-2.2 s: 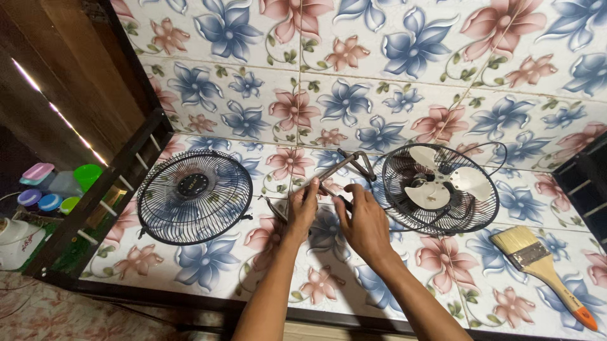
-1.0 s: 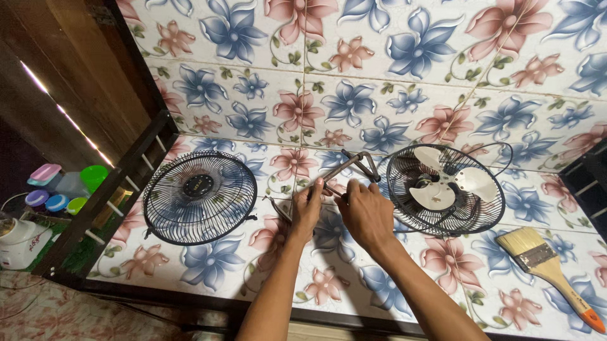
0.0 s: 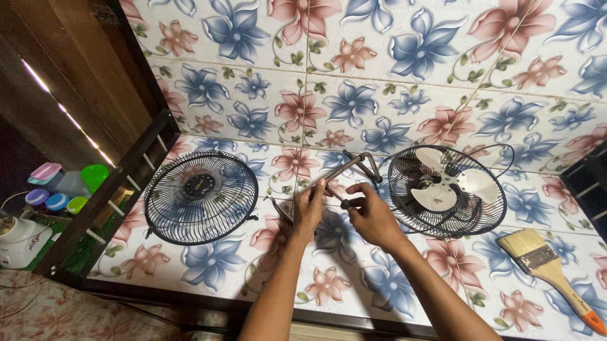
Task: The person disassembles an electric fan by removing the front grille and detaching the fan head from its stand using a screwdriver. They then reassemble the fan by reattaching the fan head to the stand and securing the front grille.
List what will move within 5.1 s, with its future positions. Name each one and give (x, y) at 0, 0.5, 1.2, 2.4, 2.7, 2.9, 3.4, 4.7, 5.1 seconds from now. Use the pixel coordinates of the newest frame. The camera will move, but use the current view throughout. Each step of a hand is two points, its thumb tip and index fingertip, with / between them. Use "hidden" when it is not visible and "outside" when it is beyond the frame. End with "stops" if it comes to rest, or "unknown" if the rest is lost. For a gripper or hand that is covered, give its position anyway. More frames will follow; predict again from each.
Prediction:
black-handled screwdriver: (347, 204) (347, 206) (348, 206) (348, 203) (346, 202) (347, 204) (344, 202) (359, 221) (352, 230)
left hand: (322, 182)/(331, 196) (321, 183)/(330, 198) (322, 183)/(330, 200) (322, 183)/(331, 198) (323, 183)/(331, 199) (322, 184)/(331, 199) (322, 184)/(332, 196) (331, 184)/(334, 190) (333, 194)/(332, 191)
right hand: (348, 208)/(350, 190) (351, 194)/(345, 218) (352, 197)/(351, 210) (340, 204)/(350, 200) (340, 200)/(354, 206) (340, 205)/(353, 199) (335, 207)/(348, 199) (359, 234)/(352, 227) (350, 244)/(346, 238)

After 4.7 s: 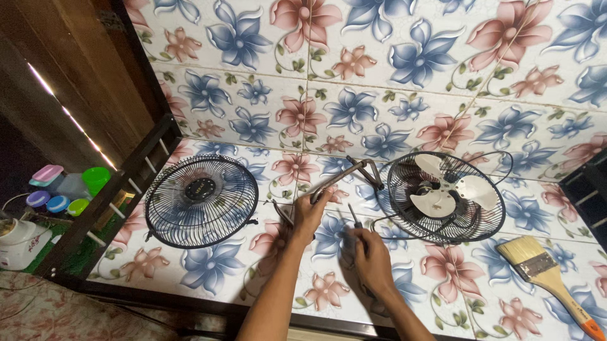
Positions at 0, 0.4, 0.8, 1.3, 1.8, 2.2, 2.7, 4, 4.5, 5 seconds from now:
black-handled screwdriver: (358, 227) (352, 236) (351, 237) (351, 236) (350, 236) (351, 236) (351, 235) (350, 235) (395, 196) (393, 188)
bent metal fan stand: (337, 177) (339, 180) (338, 179) (349, 177) (349, 177) (349, 177) (354, 181) (354, 170) (359, 169) (358, 167)
left hand: (331, 190)/(335, 196) (334, 200)/(333, 197) (328, 205)/(326, 202) (296, 201)/(291, 192) (292, 200)/(286, 190) (359, 178)/(350, 156) (345, 189)/(345, 178) (348, 174)/(337, 172) (349, 174)/(341, 173) (349, 173)/(342, 173)
right hand: (359, 241)/(352, 233) (350, 251)/(345, 244) (349, 251)/(345, 245) (349, 252)/(347, 245) (348, 251)/(345, 245) (348, 251)/(347, 244) (350, 248)/(350, 236) (351, 244)/(356, 230) (387, 191)/(388, 188) (384, 183)/(386, 180)

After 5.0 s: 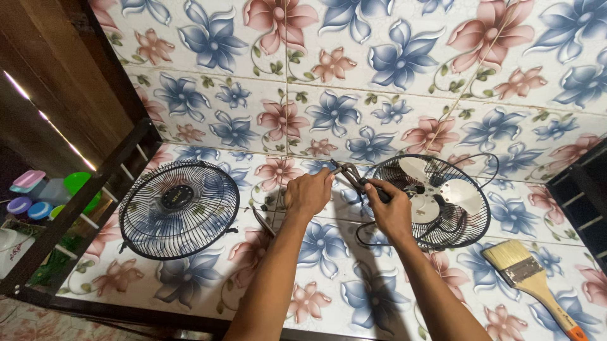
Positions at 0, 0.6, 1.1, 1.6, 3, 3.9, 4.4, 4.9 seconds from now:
black-handled screwdriver: (377, 191) (376, 192) (373, 188) (370, 187) (364, 178) stops
bent metal fan stand: (333, 173) (334, 172) (333, 171) (336, 170) (337, 170) (346, 166) stops
left hand: (332, 177)/(326, 177) (332, 176)/(327, 176) (331, 177)/(325, 175) (332, 177)/(326, 176) (331, 179)/(324, 178) (343, 181)/(346, 161) (340, 185)/(345, 161) (341, 187)/(346, 162)
right hand: (368, 186)/(370, 183) (367, 184)/(368, 186) (375, 182)/(376, 199) (374, 179)/(374, 201) (359, 172)/(373, 182) (361, 168)/(374, 183) (358, 177)/(377, 183) (357, 180)/(373, 170)

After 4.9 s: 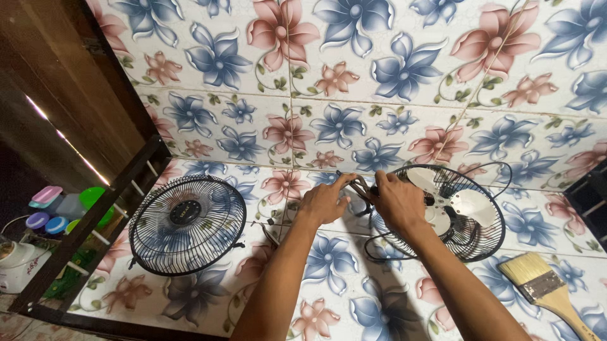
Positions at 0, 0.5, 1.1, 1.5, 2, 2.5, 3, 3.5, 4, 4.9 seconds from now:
right hand: (365, 194)/(381, 183) (364, 189)/(381, 188) (368, 183)/(382, 170) (372, 185)/(381, 185) (392, 181)/(389, 196) (376, 196)/(389, 191) (369, 194)/(384, 192) (369, 187)/(384, 200) (368, 187)/(381, 188) (384, 185)/(393, 195)

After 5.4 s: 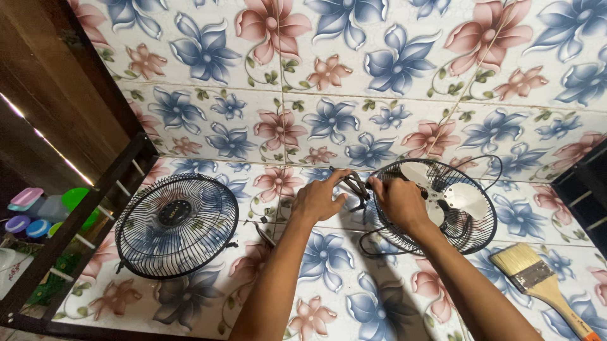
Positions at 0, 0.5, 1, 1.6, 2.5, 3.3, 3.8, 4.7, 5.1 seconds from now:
black-handled screwdriver: (373, 184) (373, 190) (365, 193) (376, 186) (375, 189) (374, 189) (367, 190) (354, 270) (357, 266)
bent metal fan stand: (343, 178) (346, 178) (345, 178) (345, 178) (345, 177) (346, 177) (347, 178) (313, 196) (313, 196)
small black screw knob: hidden hidden hidden hidden hidden hidden hidden (315, 171) (260, 211)
left hand: (345, 198)/(346, 172) (346, 187)/(345, 171) (345, 183)/(341, 175) (345, 183)/(341, 174) (345, 181)/(342, 172) (346, 182)/(342, 174) (346, 182)/(341, 174) (319, 178)/(319, 166) (266, 215)/(266, 207)
right hand: (372, 180)/(381, 193) (365, 189)/(377, 191) (359, 195)/(373, 189) (380, 188)/(383, 183) (380, 186)/(381, 191) (368, 191)/(371, 184) (364, 193)/(373, 188) (351, 273)/(359, 266) (353, 270)/(362, 261)

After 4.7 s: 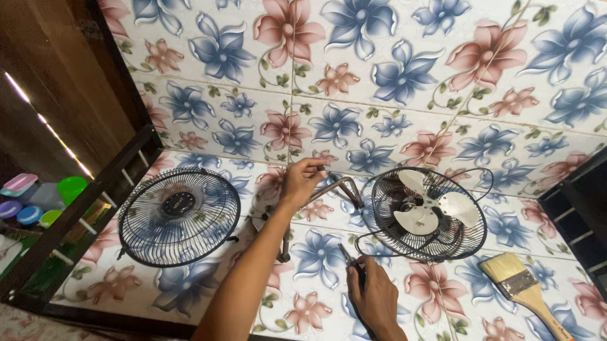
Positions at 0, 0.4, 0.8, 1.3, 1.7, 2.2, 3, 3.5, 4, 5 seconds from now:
bent metal fan stand: (319, 193) (319, 193) (319, 193) (316, 194) (319, 195) (324, 194) (330, 178) stops
small black screw knob: (322, 169) (265, 204) (266, 215) stops
left hand: (325, 175)/(325, 164) (271, 208)/(271, 201) (263, 220)/(263, 214) (294, 232)/(292, 220) (293, 230)/(298, 232) (293, 214)/(296, 225) (292, 172)/(294, 185) (290, 179)/(288, 179) (313, 221)/(286, 194) (310, 222)/(286, 192)
right hand: (351, 268)/(360, 262) (354, 265)/(363, 258) (353, 265)/(362, 259) (352, 265)/(361, 259) (351, 264)/(360, 258) (352, 264)/(360, 258) (352, 262)/(359, 258) (352, 262)/(359, 255) (362, 264)/(368, 259) (513, 292)/(539, 281)

